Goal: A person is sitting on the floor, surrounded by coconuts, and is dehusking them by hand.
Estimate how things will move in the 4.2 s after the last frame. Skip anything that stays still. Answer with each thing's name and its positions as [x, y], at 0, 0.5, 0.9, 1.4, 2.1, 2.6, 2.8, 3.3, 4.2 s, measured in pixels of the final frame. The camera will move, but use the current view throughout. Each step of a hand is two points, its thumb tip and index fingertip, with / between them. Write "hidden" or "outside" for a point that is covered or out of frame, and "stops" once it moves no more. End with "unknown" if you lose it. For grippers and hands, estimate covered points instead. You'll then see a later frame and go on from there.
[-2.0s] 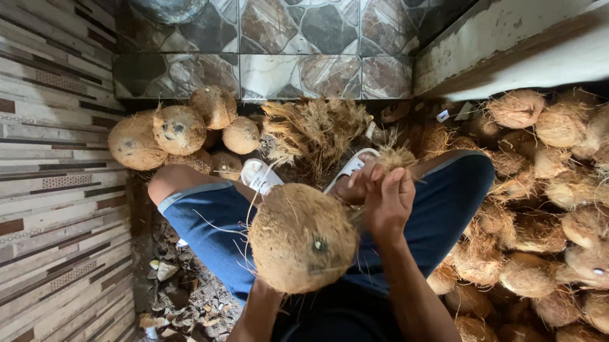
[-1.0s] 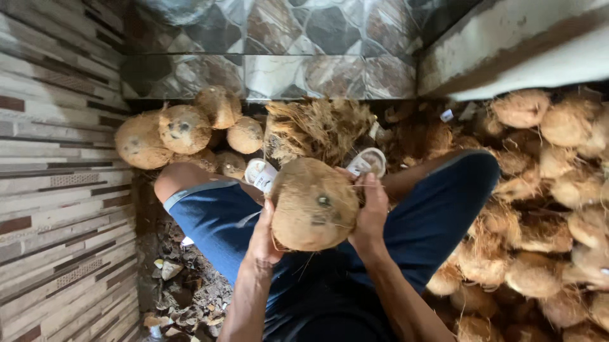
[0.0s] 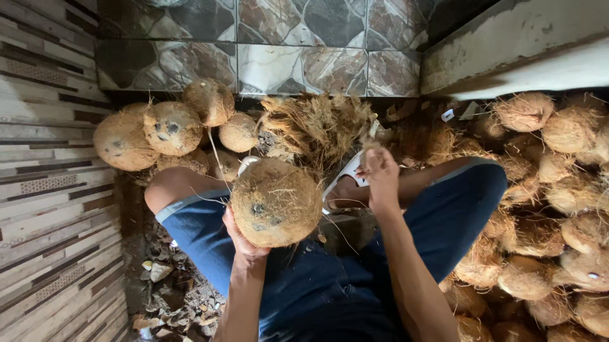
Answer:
smooth dehusked coconut: [276, 202] [286, 208] [298, 226] [298, 240] [296, 236] [302, 222] [297, 206] [298, 191] [270, 148]
tuft of husk fibre: [373, 145] [321, 172] [318, 167] [359, 104] hidden hidden hidden hidden hidden
left hand: [245, 204]/[270, 190] [244, 212]/[269, 196] [254, 228]/[276, 217] [253, 241]/[272, 229] [253, 232]/[280, 222] [262, 228]/[283, 218] [264, 218]/[284, 205] [283, 172]/[265, 182] [281, 145]/[250, 134]
right hand: [372, 154]/[365, 156] [320, 174]/[318, 171] [324, 172]/[317, 172] [364, 98]/[370, 97] [320, 105]/[353, 100] [323, 127]/[298, 138] [321, 172]/[292, 160] [293, 182]/[301, 161] [275, 132]/[288, 140]

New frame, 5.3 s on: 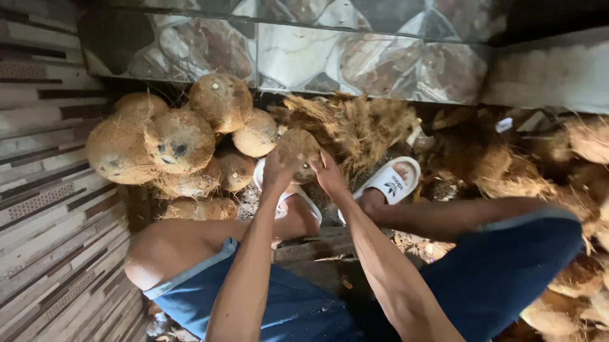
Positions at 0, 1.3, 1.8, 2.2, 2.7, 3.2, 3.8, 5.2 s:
left hand: [308, 159]/[285, 148] [360, 202]/[355, 201] [368, 192]/[361, 195] [399, 173]/[391, 181] [433, 153]/[420, 156] [448, 159]/[443, 155] [462, 156]/[442, 148] [489, 160]/[477, 141]
right hand: [308, 162]/[320, 153] outside/[516, 297] [574, 313]/[572, 252] [536, 261]/[497, 227] [443, 181]/[433, 181] [443, 163]/[497, 128] [447, 162]/[481, 136] [502, 185]/[518, 158]

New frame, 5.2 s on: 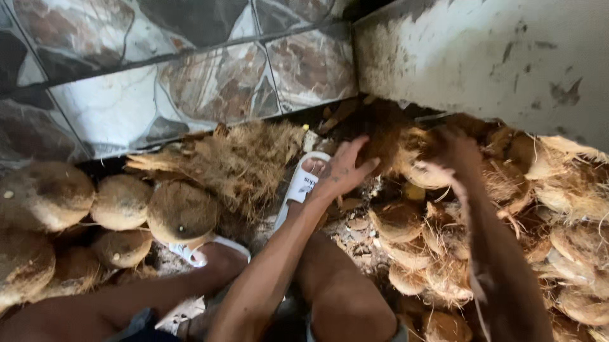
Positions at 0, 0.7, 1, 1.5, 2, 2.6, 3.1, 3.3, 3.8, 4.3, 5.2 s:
hairy brown coconut: [383, 143] [405, 132] [404, 134] [407, 146] [429, 174] outside outside outside outside outside outside
left hand: [379, 164]/[368, 141] [412, 159]/[377, 119] [413, 155]/[378, 122] [419, 179]/[377, 127] [443, 280]/[371, 142] outside outside outside outside outside/[206, 327] outside
right hand: [421, 169]/[430, 134] [439, 142]/[437, 124] [415, 154]/[432, 121] [431, 164]/[443, 133] [453, 230]/[512, 135] outside outside outside outside outside outside

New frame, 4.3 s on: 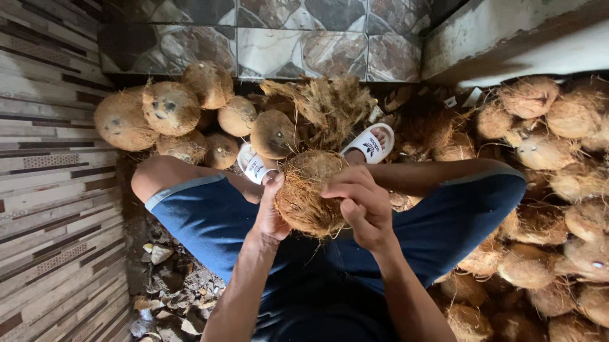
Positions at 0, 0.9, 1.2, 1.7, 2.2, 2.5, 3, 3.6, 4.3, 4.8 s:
hairy brown coconut: [314, 193] [323, 180] [319, 184] [323, 194] [320, 193] [324, 192] [316, 189] [323, 192] stops
left hand: [280, 170]/[301, 171] [298, 192]/[289, 155] [297, 183]/[276, 162] [303, 198]/[287, 177] [311, 183]/[302, 166] [307, 181]/[305, 174] [293, 175]/[296, 171] [304, 181]/[310, 175] [306, 179]/[309, 168] [305, 171]/[317, 174]
right hand: [345, 204]/[320, 198] [392, 170]/[370, 200] [375, 180]/[353, 199] [347, 209]/[337, 221] [353, 219]/[332, 223] [373, 192]/[352, 209] [342, 212]/[330, 193] [336, 193]/[328, 203] [334, 198]/[327, 208] [372, 170]/[348, 192]

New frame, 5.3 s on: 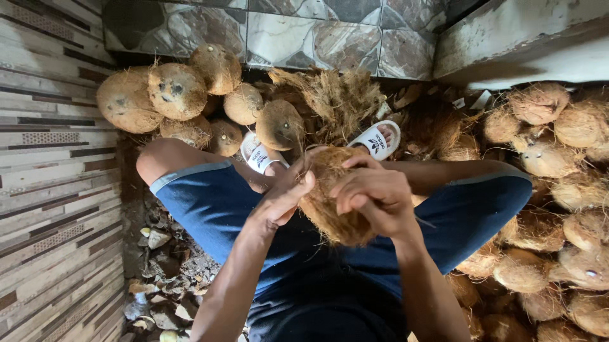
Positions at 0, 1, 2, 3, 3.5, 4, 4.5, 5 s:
hairy brown coconut: [339, 194] [336, 180] [331, 183] [335, 178] [327, 175] [330, 177] [324, 180] [330, 187]
left hand: [322, 172]/[320, 157] [314, 149]/[328, 155] [315, 156]/[322, 160] [319, 153]/[322, 154] [296, 153]/[301, 151] [309, 158]/[312, 150] [298, 160]/[300, 154] [316, 168]/[313, 153]
right hand: [351, 207]/[344, 217] [386, 168]/[363, 167] [341, 211]/[336, 187] [372, 172]/[355, 181] [408, 154]/[379, 161] [364, 171]/[349, 177] [383, 155]/[356, 162] [327, 179]/[322, 189]

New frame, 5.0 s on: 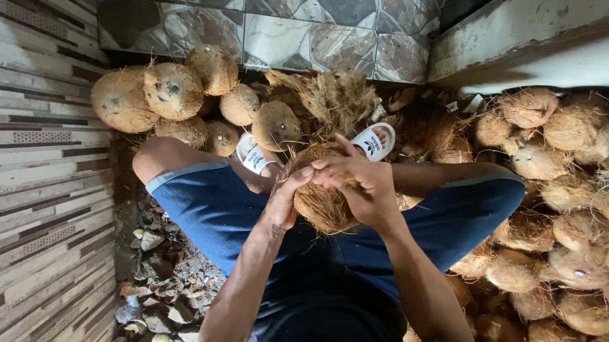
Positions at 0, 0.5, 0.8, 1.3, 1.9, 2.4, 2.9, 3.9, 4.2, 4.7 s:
hairy brown coconut: [328, 188] [330, 189] [342, 165] [329, 171] [338, 179] [327, 176] [329, 177] [330, 184] [330, 185] [321, 181]
left hand: [313, 169]/[311, 155] [329, 169]/[323, 151] [351, 216]/[311, 135] [335, 214]/[299, 144] [328, 214]/[316, 146] [337, 200]/[302, 141] [337, 207]/[308, 144] [322, 205]/[316, 143] [328, 208]/[323, 143] [293, 196]/[303, 137]
right hand: [326, 180]/[321, 189] [353, 168]/[340, 190] [400, 163]/[374, 180] [350, 179]/[342, 194] [364, 158]/[343, 180] [324, 204]/[326, 170] [361, 164]/[351, 187] [350, 187]/[338, 199] [365, 182]/[351, 200] [446, 127]/[420, 141]

